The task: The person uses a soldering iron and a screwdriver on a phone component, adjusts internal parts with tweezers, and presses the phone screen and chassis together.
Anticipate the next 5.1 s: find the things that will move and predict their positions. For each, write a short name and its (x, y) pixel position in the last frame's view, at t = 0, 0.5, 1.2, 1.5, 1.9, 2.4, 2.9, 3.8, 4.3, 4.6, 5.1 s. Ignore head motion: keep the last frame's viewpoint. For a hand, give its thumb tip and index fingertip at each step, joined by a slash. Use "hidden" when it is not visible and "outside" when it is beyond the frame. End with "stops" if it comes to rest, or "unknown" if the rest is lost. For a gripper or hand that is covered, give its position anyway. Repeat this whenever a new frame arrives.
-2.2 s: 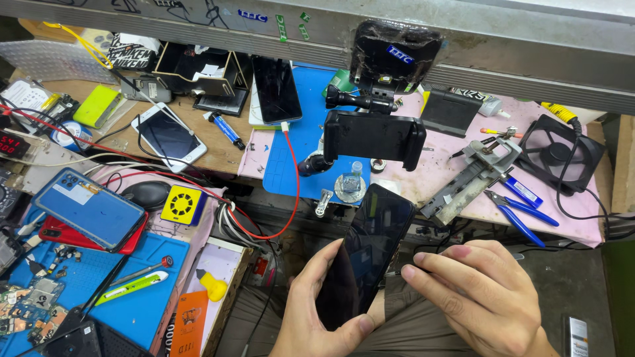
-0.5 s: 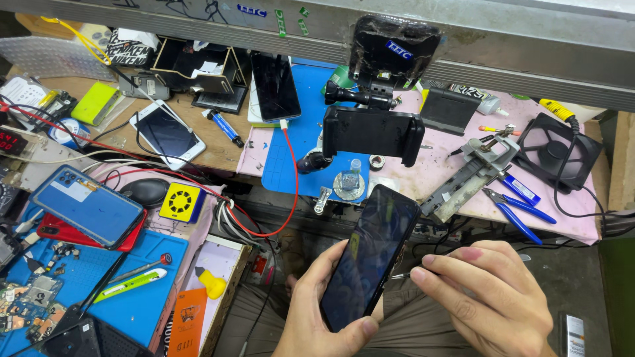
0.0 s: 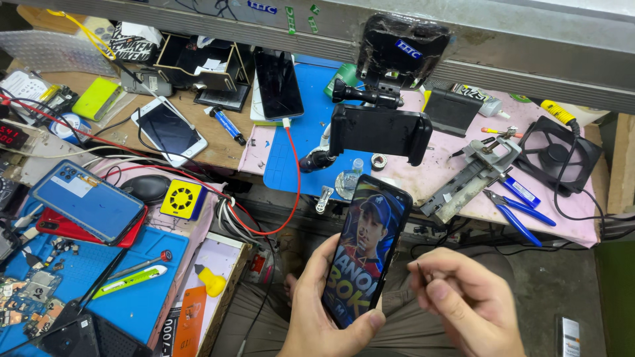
black smartphone: (366, 252) (393, 263) (371, 256) (307, 244) (336, 249) (347, 250) (406, 234) (411, 244) (408, 240) (417, 241) (415, 244)
black tweezers: (425, 275) (444, 289) (493, 223) (514, 196) (536, 166) (525, 176) stops
small white piece: hidden hidden hidden hidden hidden hidden (449, 223) (444, 244) (445, 244) (449, 245) (444, 254)
left hand: (376, 314)/(345, 240) (389, 329)/(386, 261) (365, 300)/(355, 255) (307, 268)/(311, 245) (323, 258)/(330, 246) (342, 267)/(337, 242) (418, 284)/(394, 232) (418, 280)/(403, 240) (409, 281)/(402, 238) (426, 290)/(410, 238) (427, 290)/(400, 238)
right hand: (434, 287)/(418, 268) (415, 290)/(414, 280) (411, 284)/(406, 269) (490, 229)/(493, 207) (515, 183)/(511, 166) (471, 186)/(466, 174) (467, 225)/(455, 220) (457, 254)/(455, 242) (454, 255)/(453, 245) (459, 256)/(458, 255) (454, 253)/(461, 219)

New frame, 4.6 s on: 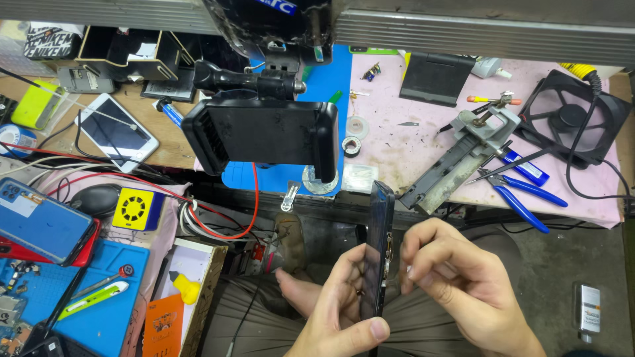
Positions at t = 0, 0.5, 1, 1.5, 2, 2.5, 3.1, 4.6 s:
small white piece: (409, 270) (406, 277) (412, 282) (412, 275) (405, 278) (406, 281) (408, 284) (409, 285)
left hand: (379, 328)/(374, 251) (382, 326)/(366, 250) (386, 329)/(362, 250) (373, 326)/(387, 259) (391, 333)/(377, 254) (391, 334)/(365, 252) (395, 340)/(368, 253) (395, 335)/(352, 245)
right hand: (420, 283)/(419, 283) (417, 276)/(427, 232) (420, 282)/(423, 278) (425, 276)/(433, 239) (415, 279)/(427, 240) (415, 285)/(429, 244) (415, 288)/(431, 249) (413, 296)/(430, 244)

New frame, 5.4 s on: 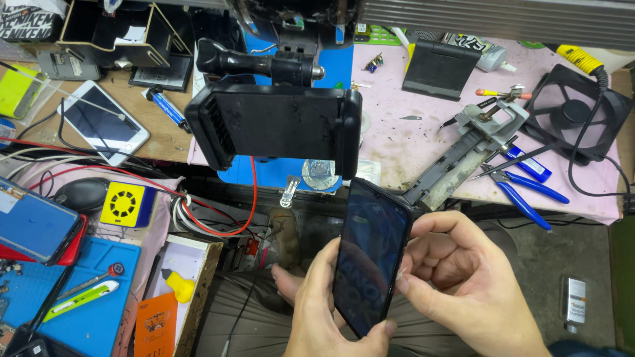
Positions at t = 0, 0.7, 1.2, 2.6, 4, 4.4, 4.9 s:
right hand: (406, 283)/(413, 234) (409, 282)/(417, 233) (410, 283)/(412, 239) (408, 285)/(412, 276) (401, 277)/(406, 256) (401, 280)/(405, 253) (405, 282)/(399, 240)

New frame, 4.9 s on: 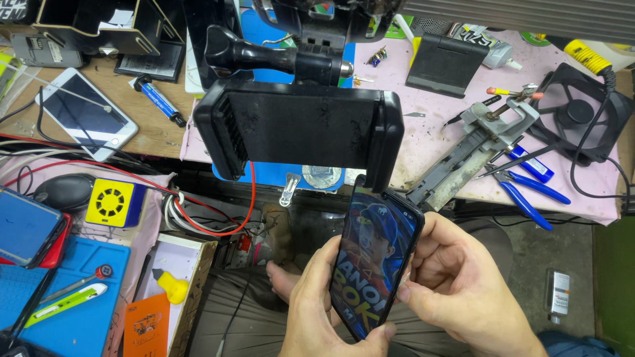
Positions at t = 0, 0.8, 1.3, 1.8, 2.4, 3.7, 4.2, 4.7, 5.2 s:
black smartphone: (374, 262) (373, 258) (359, 246) (360, 245) (352, 239) (365, 253) (367, 251) (366, 253) (358, 253)
small white piece: hidden hidden (395, 260) (394, 264) (384, 252) (396, 274) (400, 275) (398, 275) hidden
left hand: (387, 329)/(345, 238) (383, 328)/(344, 237) (377, 300)/(325, 228) (377, 304)/(325, 228) (376, 301)/(330, 223) (380, 320)/(339, 233) (381, 316)/(333, 231) (379, 317)/(333, 228) (372, 318)/(337, 230)
right hand: (404, 288)/(397, 244) (404, 290)/(404, 251) (394, 276)/(393, 261) (403, 286)/(398, 269) (396, 289)/(386, 259) (397, 287)/(403, 282) (400, 286)/(405, 285) (401, 288)/(408, 284) (403, 287)/(395, 275)

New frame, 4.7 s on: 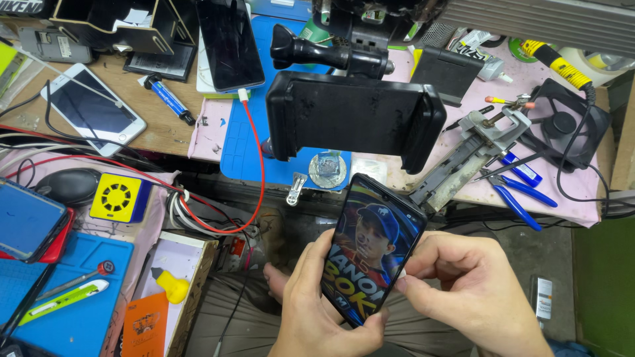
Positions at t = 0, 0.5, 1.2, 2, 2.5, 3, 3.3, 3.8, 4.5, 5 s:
black smartphone: (371, 251) (363, 251) (364, 253) (364, 249) (366, 251) (364, 252) (358, 252) (306, 286) outside outside
left hand: (384, 315)/(339, 226) (377, 316)/(342, 228) (378, 325)/(346, 241) (378, 320)/(345, 237) (379, 316)/(335, 234) (379, 317)/(338, 234) (377, 322)/(333, 235) outside/(278, 280) outside outside
right hand: (404, 287)/(412, 282) (407, 285)/(400, 274) (381, 282)/(386, 267) (398, 281)/(395, 279) (398, 284)/(404, 278) (396, 284)/(400, 280) (399, 283)/(399, 277) (330, 247)/(317, 224) outside outside

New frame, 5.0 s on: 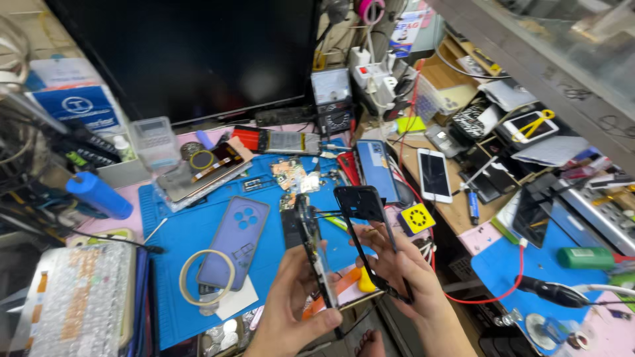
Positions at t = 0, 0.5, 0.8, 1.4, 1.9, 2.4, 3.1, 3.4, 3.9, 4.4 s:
black smartphone: (317, 263) (337, 283) (344, 291) (352, 294) (359, 294) (363, 296) (369, 295) (369, 295) stops
black phone housing frame: (373, 241) (369, 261) (364, 274) (367, 281) (372, 280) (377, 282) (383, 281) (383, 282) (389, 270) (391, 271)
left hand: (335, 315)/(323, 250) (360, 338)/(314, 239) (350, 319)/(332, 252) (364, 334)/(340, 255) (337, 281)/(361, 260) (338, 277)/(360, 260) (339, 273)/(374, 265) (346, 278)/(365, 261) (342, 274)/(374, 272) (343, 274)/(373, 278)
right hand: (396, 254)/(368, 224) (394, 306)/(371, 272) (388, 316)/(364, 281) (386, 319)/(360, 288) (392, 321)/(364, 284) (395, 322)/(366, 282) (396, 323)/(369, 287) (397, 324)/(368, 290) (414, 318)/(376, 289) (411, 317)/(379, 284)

